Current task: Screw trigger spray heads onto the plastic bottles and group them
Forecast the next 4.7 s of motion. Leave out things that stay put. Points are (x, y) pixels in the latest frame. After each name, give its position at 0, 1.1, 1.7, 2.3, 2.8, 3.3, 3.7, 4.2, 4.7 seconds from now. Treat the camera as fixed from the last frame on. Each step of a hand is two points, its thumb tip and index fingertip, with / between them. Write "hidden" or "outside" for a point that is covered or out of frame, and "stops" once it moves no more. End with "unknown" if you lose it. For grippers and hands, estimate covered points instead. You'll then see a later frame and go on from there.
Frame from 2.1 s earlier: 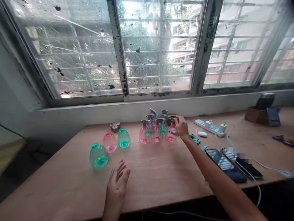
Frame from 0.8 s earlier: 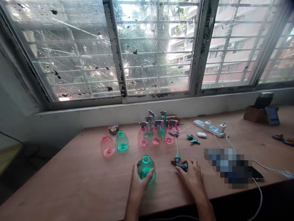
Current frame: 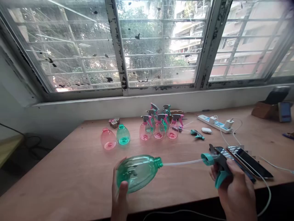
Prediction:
green plastic bottle: (138, 172) (145, 169) (153, 175) (149, 169) (150, 165) (151, 164) (152, 164) (147, 164) (148, 161)
gray and teal trigger spray head: (219, 165) (190, 163) (188, 172) (186, 174) (187, 175) (188, 176) (189, 177) (181, 175) (180, 174)
left hand: (123, 177)/(124, 161) (134, 170)/(126, 154) (148, 185)/(135, 156) (149, 177)/(134, 156) (147, 177)/(131, 155) (150, 172)/(135, 156) (146, 174)/(134, 157) (143, 172)/(132, 157) (145, 166)/(135, 156)
right hand: (227, 159)/(223, 160) (195, 159)/(188, 157) (176, 180)/(172, 168) (170, 180)/(170, 171) (171, 180)/(171, 171) (171, 180)/(171, 171) (172, 180)/(172, 172) (167, 178)/(168, 172) (166, 176)/(168, 170)

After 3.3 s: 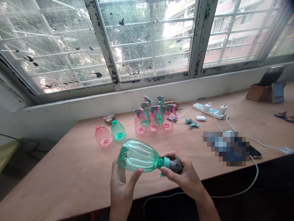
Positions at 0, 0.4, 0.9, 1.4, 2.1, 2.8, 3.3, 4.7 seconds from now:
left hand: (139, 164)/(126, 151) (135, 167)/(125, 152) (133, 165)/(124, 152) (135, 159)/(127, 150) (143, 166)/(130, 148) (140, 163)/(129, 150) (137, 160)/(128, 151) (137, 166)/(128, 152)
right hand: (161, 169)/(162, 161) (161, 169)/(163, 162) (157, 168)/(159, 162) (157, 166)/(160, 160) (164, 164)/(165, 158) (161, 166)/(163, 159) (158, 164)/(159, 159) (162, 167)/(164, 160)

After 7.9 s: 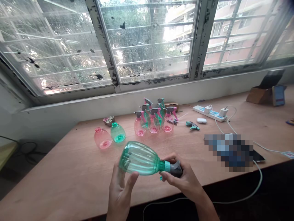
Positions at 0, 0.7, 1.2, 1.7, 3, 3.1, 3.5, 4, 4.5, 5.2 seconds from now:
green plastic bottle: (140, 159) (141, 160) (141, 161) (143, 162) (140, 164) (141, 163) (140, 166) (133, 173) (134, 173) (135, 163)
gray and teal trigger spray head: (174, 169) (175, 167) (175, 168) (178, 170) (176, 171) (176, 170) (176, 173) (171, 178) (170, 175) (164, 171)
left hand: (136, 167)/(126, 153) (136, 172)/(124, 154) (136, 172)/(125, 155) (138, 175)/(126, 155) (134, 173)/(124, 158) (134, 173)/(125, 158) (131, 176)/(124, 161) (127, 182)/(118, 166) (126, 188)/(118, 167) (129, 172)/(121, 159)
right hand: (162, 174)/(163, 165) (162, 171)/(163, 164) (162, 172)/(163, 164) (164, 174)/(165, 165) (163, 175)/(163, 166) (163, 174)/(163, 167) (163, 177)/(163, 169) (158, 184)/(158, 175) (158, 177)/(156, 171) (155, 165)/(155, 169)

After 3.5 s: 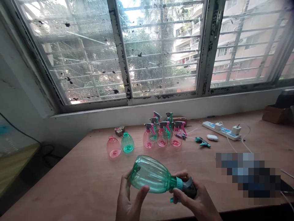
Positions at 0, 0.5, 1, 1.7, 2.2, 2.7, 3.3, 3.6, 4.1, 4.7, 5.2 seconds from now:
green plastic bottle: (151, 175) (145, 181) (146, 180) (146, 172) (150, 166) (152, 167) (141, 186) (143, 200) (154, 190) (158, 152) (155, 146)
gray and teal trigger spray head: (187, 187) (182, 193) (180, 189) (174, 182) (176, 177) (178, 180) (169, 188) (172, 202) (178, 211) (160, 134) (157, 131)
left hand: (144, 182)/(136, 168) (141, 187)/(131, 172) (139, 193)/(131, 173) (141, 180)/(133, 166) (142, 175)/(136, 161) (144, 176)/(137, 162) (128, 174)/(130, 168) (134, 189)/(134, 178) (159, 207)/(149, 172) (163, 154)/(155, 143) (160, 150)/(150, 141)
right hand: (174, 188)/(174, 181) (170, 195)/(169, 188) (169, 187)/(167, 183) (166, 176)/(165, 181) (167, 168)/(166, 175) (169, 167)/(169, 176) (162, 175)/(159, 174) (166, 174)/(156, 183) (183, 172)/(171, 172) (162, 173)/(165, 161) (158, 176)/(162, 165)

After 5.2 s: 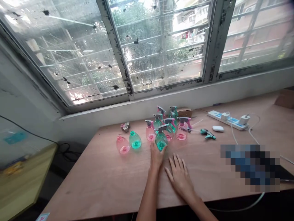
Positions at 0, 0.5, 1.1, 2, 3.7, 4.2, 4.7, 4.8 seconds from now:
green plastic bottle: (135, 141) (135, 141) (135, 137) (154, 171) (154, 166) stops
gray and teal trigger spray head: (208, 134) (208, 134) (208, 134) (209, 156) (265, 170) (195, 121) (174, 119) (176, 120)
pink bottle with trigger spray head: (181, 133) (181, 133) (181, 133) (177, 180) (194, 161) (180, 142) (171, 141) (172, 141)
right hand: (166, 168)/(169, 158) (165, 168)/(166, 157) (203, 137)/(207, 129) (207, 158)/(211, 150) (247, 159)/(241, 159) (188, 120)/(192, 123) (171, 118)/(173, 120) (172, 118)/(174, 119)

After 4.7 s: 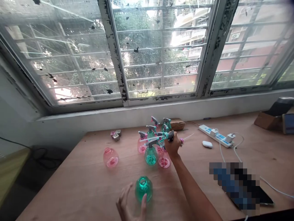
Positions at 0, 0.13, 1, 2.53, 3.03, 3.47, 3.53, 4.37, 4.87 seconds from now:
green plastic bottle: (143, 190) (143, 191) (150, 189) (145, 186) (145, 185) (145, 184) (145, 185) (146, 188) (146, 190)
gray and teal trigger spray head: (169, 136) (170, 136) (192, 183) hidden (169, 191) (168, 193) (168, 194) (168, 196) (169, 198)
left hand: (141, 196)/(128, 187) (147, 193)/(128, 180) (145, 199)/(145, 182) (141, 190)/(135, 182) unknown
right hand: (166, 134)/(168, 136) (167, 134)/(169, 135) (188, 183)/(189, 177) unknown

